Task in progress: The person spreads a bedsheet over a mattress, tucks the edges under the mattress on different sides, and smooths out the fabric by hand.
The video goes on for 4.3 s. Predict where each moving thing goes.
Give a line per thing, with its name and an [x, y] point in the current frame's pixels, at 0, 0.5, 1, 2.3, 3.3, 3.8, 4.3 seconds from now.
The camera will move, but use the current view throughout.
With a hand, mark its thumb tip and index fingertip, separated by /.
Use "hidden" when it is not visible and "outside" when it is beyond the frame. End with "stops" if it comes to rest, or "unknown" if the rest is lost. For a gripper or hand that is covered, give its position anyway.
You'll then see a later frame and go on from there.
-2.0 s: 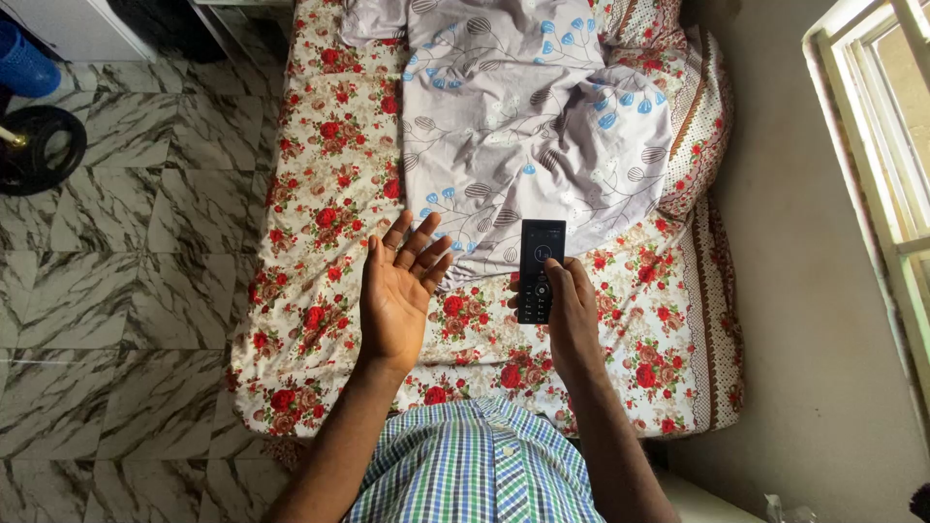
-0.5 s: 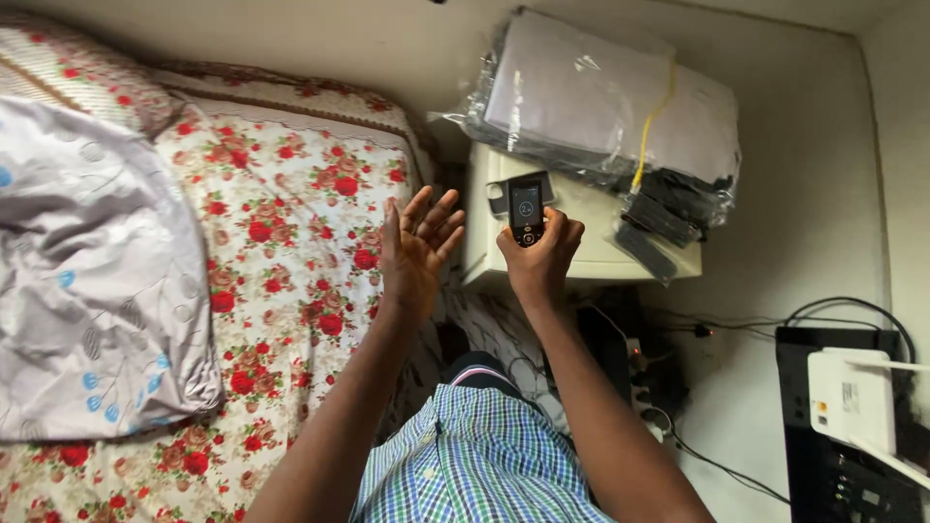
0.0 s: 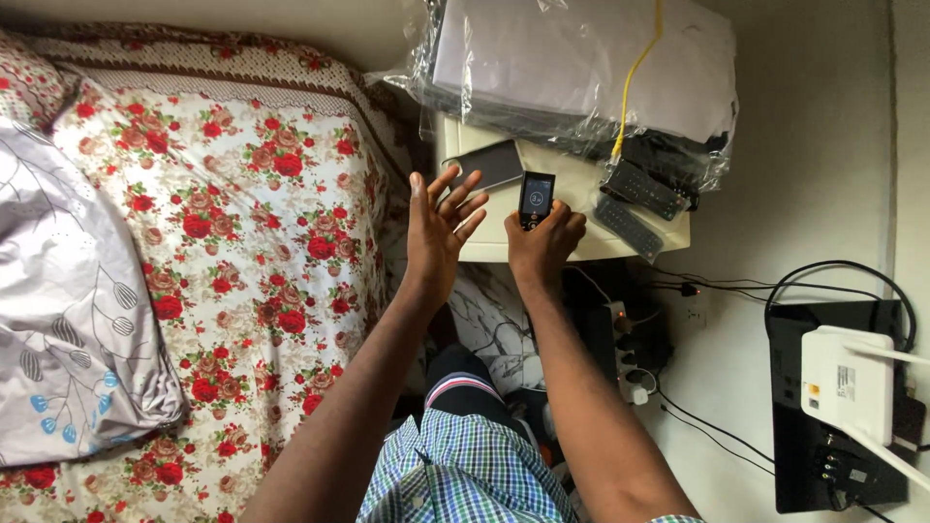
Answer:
black keypad phone: [535, 208] [500, 213] [488, 298] stops
left hand: [415, 180]/[457, 169] [263, 270]/[320, 236] outside outside unknown
right hand: [514, 217]/[553, 207] [464, 233]/[502, 202] outside outside outside outside unknown

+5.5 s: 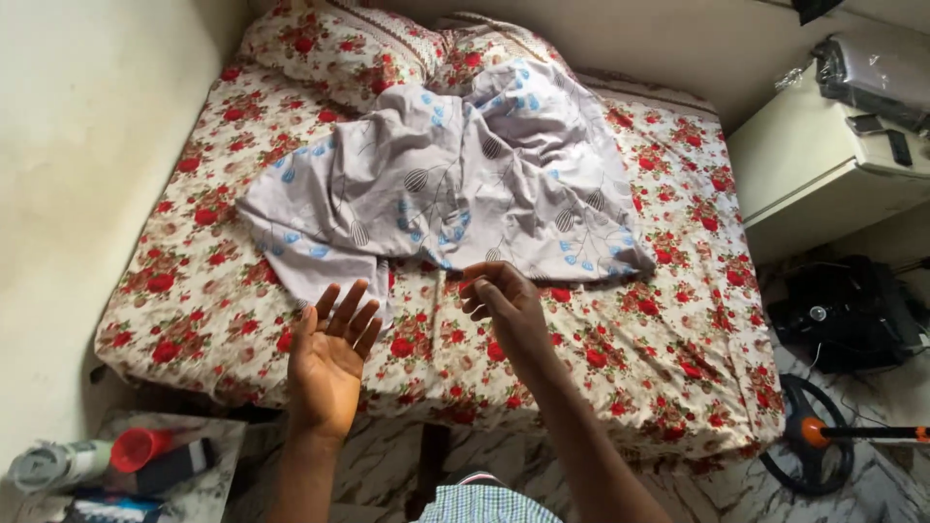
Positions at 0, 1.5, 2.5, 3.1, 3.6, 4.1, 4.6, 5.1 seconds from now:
lavender leaf-print bedsheet: [465, 182] [491, 182] [469, 116] [467, 105] [459, 93] [462, 99] [458, 74] [459, 48]
left hand: [306, 308]/[337, 285] [320, 215]/[340, 221] [371, 144]/[384, 151] [333, 89]/[349, 94] [312, 72]/[328, 73] [322, 44]/[340, 43] [270, 21]/[292, 27] [293, 20]/[318, 40]
right hand: [479, 283]/[468, 277] [411, 292]/[424, 297] [422, 160]/[405, 169] [428, 118]/[418, 120] [439, 104]/[420, 103] [420, 121]/[391, 141] outside [405, 96]/[390, 123]

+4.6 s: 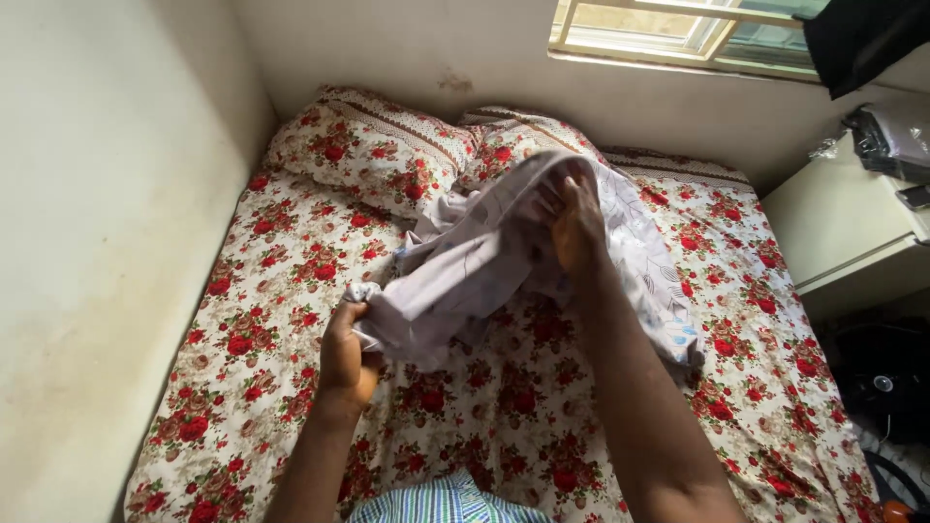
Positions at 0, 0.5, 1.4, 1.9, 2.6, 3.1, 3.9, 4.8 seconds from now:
left hand: [356, 305]/[375, 296] [377, 291]/[399, 297] [372, 302]/[387, 297] [296, 261]/[318, 247] [443, 288]/[462, 285] [403, 269]/[411, 258] [413, 298]/[431, 299] [392, 282]/[413, 283]
right hand: [573, 182]/[566, 168] [480, 312]/[459, 327] [536, 296]/[527, 286] [579, 299]/[560, 290] [519, 292]/[496, 283] [589, 290]/[570, 273] [575, 306]/[551, 307] [557, 322]/[547, 322]

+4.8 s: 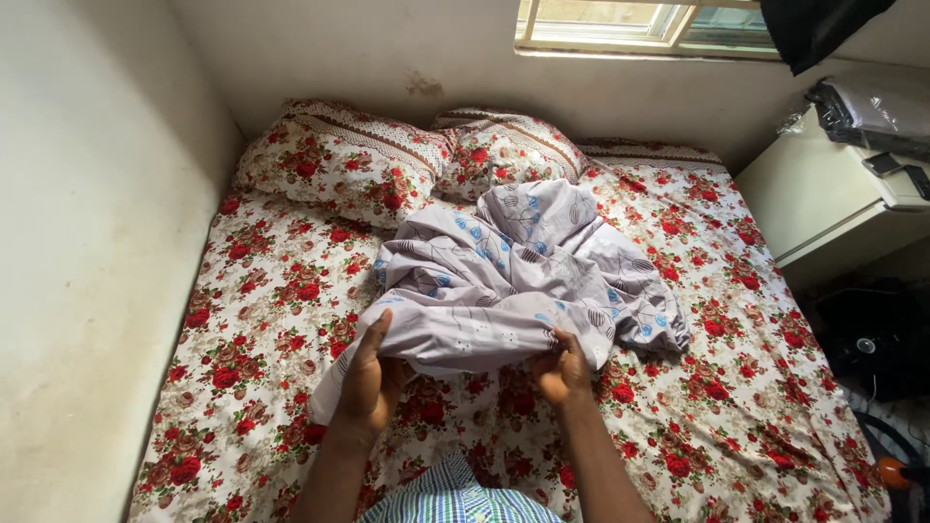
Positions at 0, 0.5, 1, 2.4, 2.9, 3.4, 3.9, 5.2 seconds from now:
lavender leaf-print bedsheet: [501, 283] [505, 287] [468, 225] [429, 271] [436, 264] [438, 262] [435, 268] [431, 272]
left hand: [383, 317]/[406, 313] [383, 320]/[402, 317] [279, 182]/[306, 174] [372, 337]/[390, 328] [442, 335]/[456, 337] [426, 335]/[441, 333] [358, 321]/[372, 314] [377, 302]/[408, 298]
right hand: [554, 330]/[545, 331] [588, 348]/[572, 351] [651, 149]/[632, 147] [550, 316]/[540, 311] [511, 318]/[499, 319] [520, 320]/[503, 312] [569, 314]/[553, 304] [656, 177]/[626, 179]

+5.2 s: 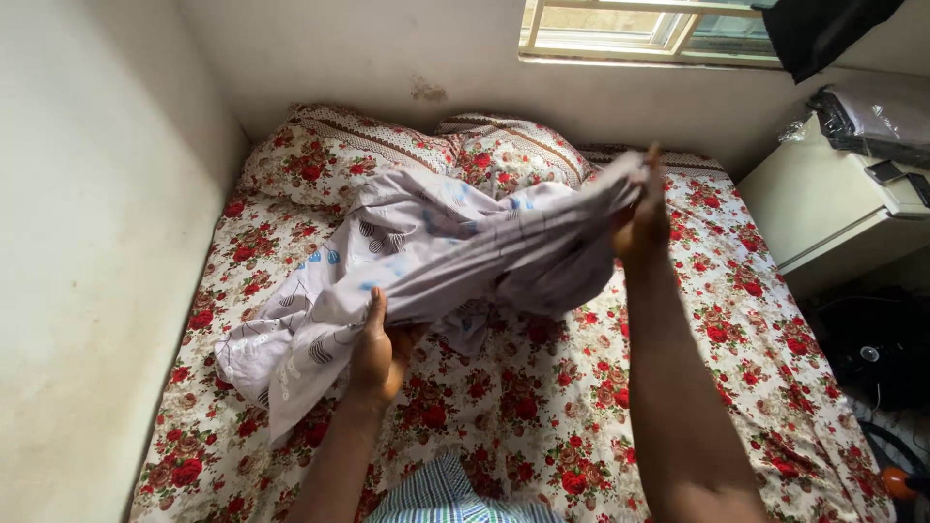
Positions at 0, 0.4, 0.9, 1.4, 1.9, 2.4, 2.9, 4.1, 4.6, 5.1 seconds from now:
lavender leaf-print bedsheet: [429, 261] [462, 246] [437, 270] [424, 287] [425, 280] [423, 280] [422, 273] [421, 269] [420, 277] [404, 260]
left hand: [374, 290]/[405, 288] [323, 302]/[352, 294] [321, 313]/[345, 305] [444, 336]/[460, 346] [469, 338]/[504, 367] [451, 313]/[469, 310] [399, 306]/[402, 307] [424, 317]/[424, 315] [392, 283]/[403, 281] [401, 259]/[403, 248]
right hand: [656, 167]/[626, 170] [574, 258]/[553, 257] [564, 339]/[556, 336] [538, 297]/[526, 289] [525, 309]/[511, 310] [513, 306]/[501, 301] [585, 305]/[572, 298] [521, 315]/[512, 315] [602, 251]/[589, 246] [519, 259]/[493, 276]

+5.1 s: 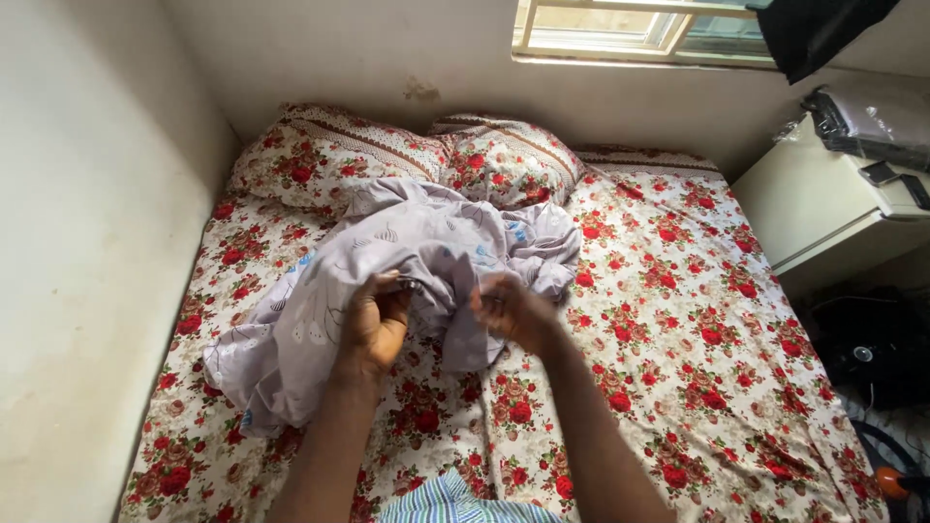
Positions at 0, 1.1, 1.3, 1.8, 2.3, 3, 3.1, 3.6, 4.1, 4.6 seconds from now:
lavender leaf-print bedsheet: [392, 276] [401, 289] [444, 252] [458, 258] [449, 277] [430, 284] [429, 284] [434, 278] [442, 278] [457, 287]
left hand: [389, 275]/[391, 264] [378, 307]/[386, 305] [379, 261]/[394, 258] [363, 307]/[372, 305] [339, 326]/[343, 321] [409, 354]/[419, 355] [418, 352]/[430, 358] [501, 372]/[478, 346] [541, 356]/[530, 343] [524, 339]/[510, 350]
right hand: [506, 271]/[481, 289] [569, 288]/[555, 290] [642, 173]/[623, 172] [658, 291]/[642, 292] [631, 349]/[619, 341] [573, 317]/[560, 315] [579, 319]/[555, 313] [568, 310]/[541, 303] [565, 314]/[530, 309] [605, 359]/[581, 359]

